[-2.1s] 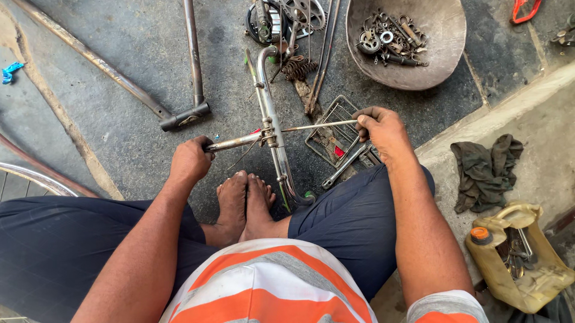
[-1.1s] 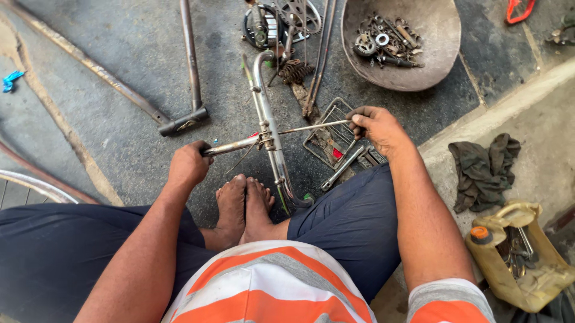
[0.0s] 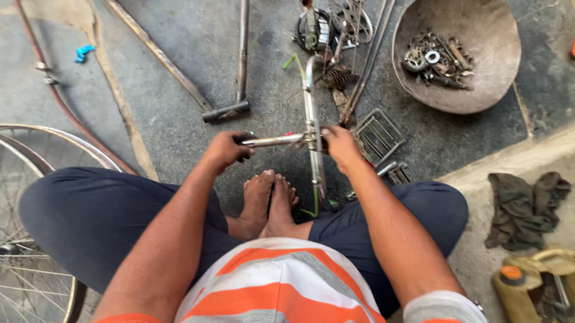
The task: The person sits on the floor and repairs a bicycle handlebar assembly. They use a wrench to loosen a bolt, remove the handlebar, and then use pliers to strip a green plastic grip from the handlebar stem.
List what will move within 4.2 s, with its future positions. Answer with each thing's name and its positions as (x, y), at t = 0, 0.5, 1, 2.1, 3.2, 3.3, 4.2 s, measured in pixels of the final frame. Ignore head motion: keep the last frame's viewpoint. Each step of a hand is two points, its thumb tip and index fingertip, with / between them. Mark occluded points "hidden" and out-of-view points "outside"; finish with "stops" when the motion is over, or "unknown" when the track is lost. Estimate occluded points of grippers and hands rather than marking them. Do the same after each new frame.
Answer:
long steel stem bolt: hidden (327, 135) (321, 135) (319, 147) (320, 156) stops
left hand: (251, 152)/(253, 141) (231, 144)/(232, 134) (266, 139)/(262, 137) (280, 138)/(285, 134) (281, 145)/(287, 137) (281, 147)/(287, 139) (285, 150)/(289, 141)
right hand: (325, 132)/(323, 126) (357, 126)/(349, 126) (333, 138)/(326, 135) (325, 153)/(321, 143) (317, 159)/(325, 154) stops

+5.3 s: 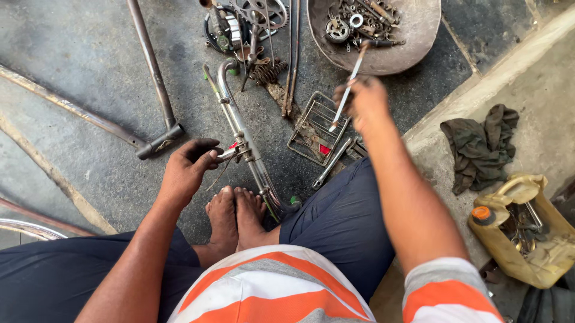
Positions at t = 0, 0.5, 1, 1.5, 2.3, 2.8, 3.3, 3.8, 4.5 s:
chrome bicycle handlebar with green grips: (245, 146) (245, 146) (233, 149) (191, 152) (188, 138) (188, 136) (189, 147) (179, 141) (178, 137)
long steel stem bolt: (349, 86) (349, 38) stops
left hand: (214, 154)/(216, 145) (193, 145)/(196, 136) (199, 148)/(201, 135) (229, 173)/(231, 158) (211, 159)/(222, 151) (218, 167)/(216, 133) (225, 163)/(227, 145) (210, 161)/(212, 140) (203, 155)/(212, 149)
right hand: (355, 80)/(352, 78) (292, 141)/(292, 124) (256, 171)/(257, 140) (238, 143)/(219, 123) (234, 135)/(226, 118) (232, 132)/(220, 113) (233, 132)/(211, 109) (282, 108)/(283, 74) (276, 100)/(275, 90)

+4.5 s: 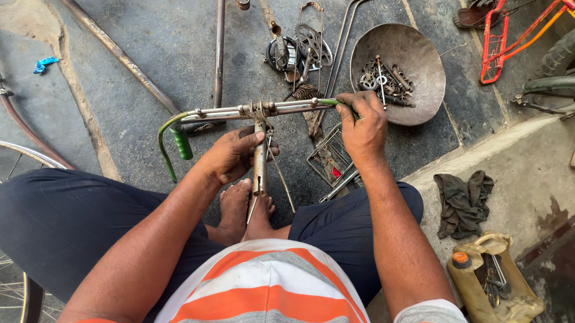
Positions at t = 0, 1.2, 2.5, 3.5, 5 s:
chrome bicycle handlebar with green grips: (259, 109) (257, 118) (284, 128) (271, 133) (283, 133)
left hand: (260, 134)/(264, 133) (268, 142)/(270, 132) (281, 157)/(269, 125) (270, 154)/(271, 146) (277, 147)/(269, 144)
right hand: (339, 105)/(340, 97) (338, 111)/(338, 100) (304, 140)/(306, 138) (296, 151)/(302, 120) (315, 140)/(315, 131)

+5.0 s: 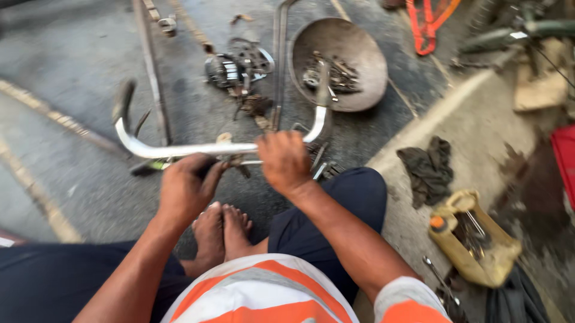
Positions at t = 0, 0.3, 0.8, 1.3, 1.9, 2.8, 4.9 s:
chrome bicycle handlebar with green grips: (229, 151) (234, 174) (227, 169) (234, 170) (227, 187) (219, 178) hidden
left hand: (225, 167)/(219, 165) (246, 190)/(236, 157) (239, 184)/(227, 164) (242, 190)/(234, 171) (243, 195)/(240, 170) (233, 185)/(233, 161) unknown
right hand: (263, 150)/(261, 142) (248, 160)/(251, 157) (292, 156)/(293, 142) (273, 146)/(273, 145) (315, 100)/(295, 101) (314, 105)/(307, 76) (411, 298)/(433, 312)

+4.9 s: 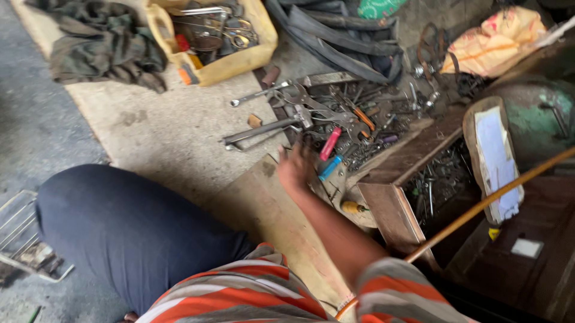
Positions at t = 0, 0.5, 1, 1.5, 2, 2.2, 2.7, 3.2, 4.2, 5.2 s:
right hand: (278, 149)/(297, 133) (332, 155)/(335, 151) (328, 161)/(334, 160) (165, 159)/(164, 151) outside outside outside outside outside outside

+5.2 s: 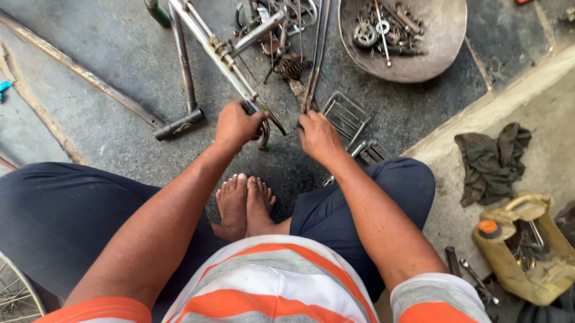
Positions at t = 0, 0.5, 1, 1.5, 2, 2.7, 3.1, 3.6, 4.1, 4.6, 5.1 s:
chrome bicycle handlebar with green grips: (223, 54) (224, 53) (231, 50) (240, 31) (258, 23) (264, 17) (262, 14) (235, 1) outside outside outside
small dark cutting tool: (299, 127) (276, 105) (297, 114) (288, 122) (307, 113) (307, 103) (305, 107) (303, 85) (278, 68) (274, 73) (277, 74)
left hand: (265, 113)/(253, 121) (264, 107)/(252, 100) (271, 112)/(251, 110) (266, 123)/(263, 101) (284, 112)/(282, 111) (299, 83)/(287, 99) (299, 82)/(288, 101) (273, 42)/(272, 71) (259, 35)/(265, 67) (254, 34)/(263, 63) (244, 28)/(251, 64)
right hand: (297, 131)/(300, 125) (276, 104)/(279, 104) (295, 106)/(299, 105) (293, 112)/(289, 112) (314, 113)/(312, 113) (309, 107)/(313, 106) (303, 116)/(306, 115) (306, 94)/(310, 93) (281, 72)/(287, 71) (279, 82)/(283, 79) (282, 77)/(285, 77)

